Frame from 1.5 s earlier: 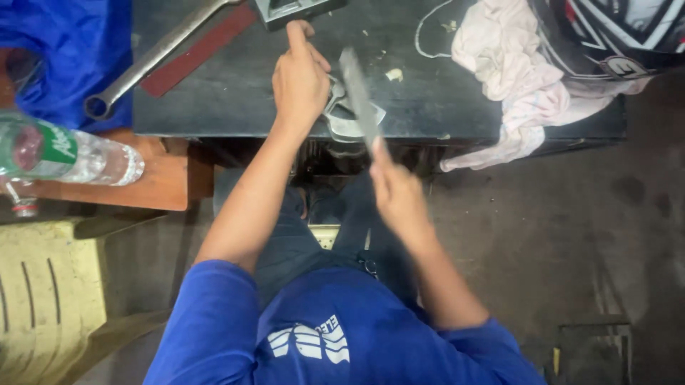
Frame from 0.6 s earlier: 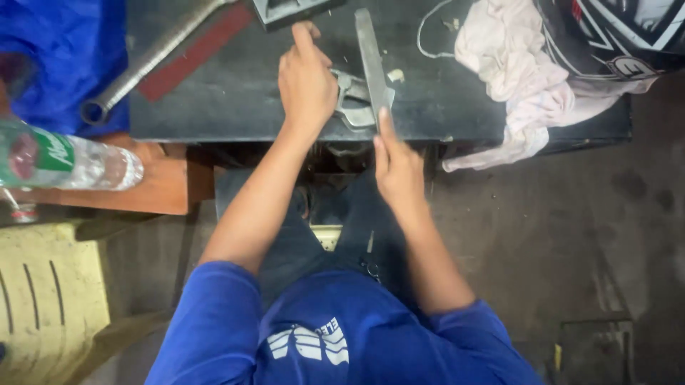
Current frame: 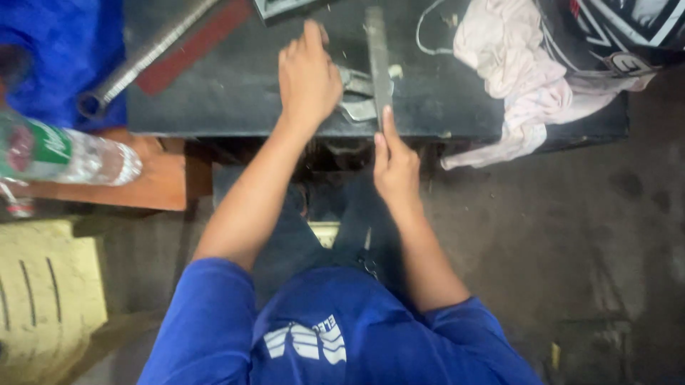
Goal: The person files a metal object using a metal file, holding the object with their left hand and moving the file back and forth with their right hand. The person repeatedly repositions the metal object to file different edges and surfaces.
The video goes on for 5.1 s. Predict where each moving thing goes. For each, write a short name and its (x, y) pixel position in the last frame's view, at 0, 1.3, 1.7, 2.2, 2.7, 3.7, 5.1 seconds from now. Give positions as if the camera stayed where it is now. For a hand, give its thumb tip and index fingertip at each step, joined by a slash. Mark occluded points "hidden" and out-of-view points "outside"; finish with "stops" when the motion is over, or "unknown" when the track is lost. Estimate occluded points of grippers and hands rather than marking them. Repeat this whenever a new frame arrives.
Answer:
flat metal file: (380, 71) (399, 143) (396, 85) (390, 106) (398, 66) (390, 88) (358, 105)
gray cast metal bracket: (347, 93) (349, 115) (349, 118) (348, 114) (348, 114) (347, 110) (348, 107)
left hand: (320, 69)/(323, 45) (333, 109)/(324, 89) (340, 94)/(332, 93) (341, 93)/(334, 91) (339, 93)/(332, 89) (336, 89)/(330, 84) (328, 83)/(320, 81)
right hand: (379, 140)/(387, 111) (398, 194)/(402, 174) (382, 145)/(392, 122) (378, 162)/(388, 142) (383, 143)/(394, 121) (383, 155)/(391, 129) (361, 170)/(366, 146)

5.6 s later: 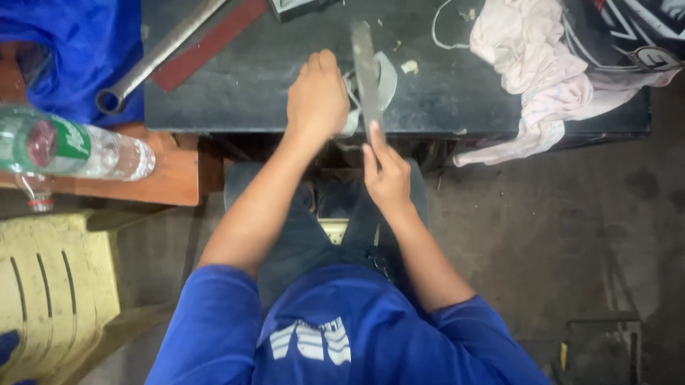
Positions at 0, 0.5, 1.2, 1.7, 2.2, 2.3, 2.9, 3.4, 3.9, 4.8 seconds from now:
flat metal file: (367, 83) (366, 93) (363, 138) (365, 87) (358, 119) (359, 125) (358, 101) (361, 124) (357, 103) (413, 152)
left hand: (336, 76)/(331, 68) (326, 78)/(326, 67) (334, 68)/(327, 75) (335, 71)/(329, 75) (334, 70)/(330, 76) (332, 70)/(328, 76) (332, 71)/(327, 75) (318, 66)/(306, 40) (325, 60)/(307, 38) (341, 133)/(331, 96)
right hand: (368, 148)/(373, 128) (362, 154)/(370, 131) (365, 185)/(372, 163) (368, 150)/(376, 124) (360, 177)/(368, 151) (364, 177)/(370, 152) (358, 166)/(367, 140) (374, 183)/(375, 157) (369, 166)/(370, 139) (425, 202)/(427, 180)

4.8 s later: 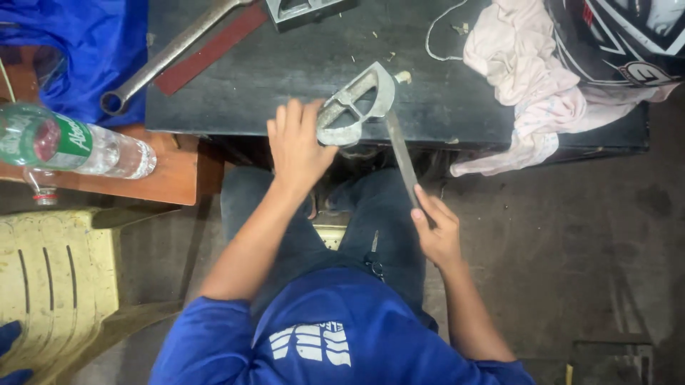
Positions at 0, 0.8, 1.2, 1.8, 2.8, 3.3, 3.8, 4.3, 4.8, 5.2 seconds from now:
flat metal file: (404, 160) (355, 127) (355, 125) (322, 80) (345, 85) (342, 91) (347, 132) (332, 105) (330, 127) (331, 113)
gray cast metal bracket: (358, 103) (342, 83) (343, 83) (342, 83) (339, 78) (337, 101) (338, 112) (340, 103) (341, 90) (338, 79)
left hand: (333, 139)/(322, 104) (336, 120)/(315, 94) (339, 120)/(315, 94) (332, 127)/(313, 97) (332, 117)/(311, 91) (327, 133)/(316, 105) (322, 140)/(316, 115) (327, 135)/(312, 115) (318, 124)/(308, 118) (321, 115)/(308, 101)
right hand: (415, 210)/(417, 189) (364, 178)/(364, 155) (368, 177)/(367, 151) (344, 144)/(340, 119) (363, 146)/(362, 122) (358, 148)/(356, 123) (359, 181)/(361, 158) (349, 166)/(346, 142) (343, 180)/(340, 158) (346, 169)/(344, 145)

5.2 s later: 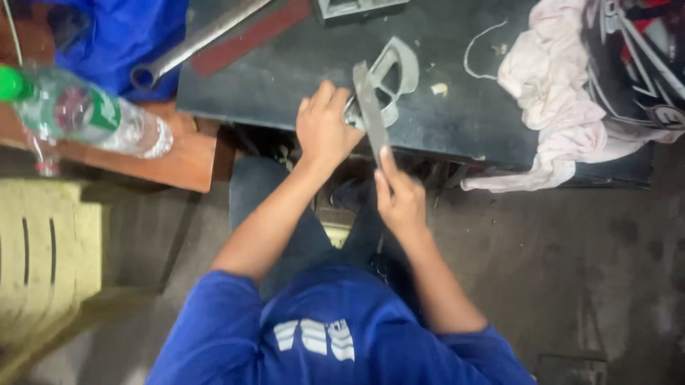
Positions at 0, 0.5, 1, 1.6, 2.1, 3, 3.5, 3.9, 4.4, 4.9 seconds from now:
flat metal file: (371, 117) (365, 74) (368, 107) (440, 171) (406, 122) (393, 91) (393, 145) (393, 132) (388, 103) (430, 183)
gray cast metal bracket: (382, 83) (382, 86) (381, 84) (394, 97) (399, 103) stops
left hand: (357, 117)/(349, 102) (361, 126)/(350, 97) (359, 121)/(349, 100) (370, 162)/(365, 102) (388, 59)/(393, 49) (394, 62)/(397, 57) (384, 61)/(391, 54) (386, 60)/(391, 49) (392, 59)/(395, 50) (386, 58)/(391, 48)
right hand: (377, 174)/(380, 150) (374, 141)/(374, 113) (380, 173)/(381, 146) (440, 216)/(446, 194) (404, 179)/(414, 156) (395, 162)/(405, 135) (398, 196)/(404, 173) (400, 186)/(405, 162) (394, 162)/(401, 138) (427, 219)/(443, 199)

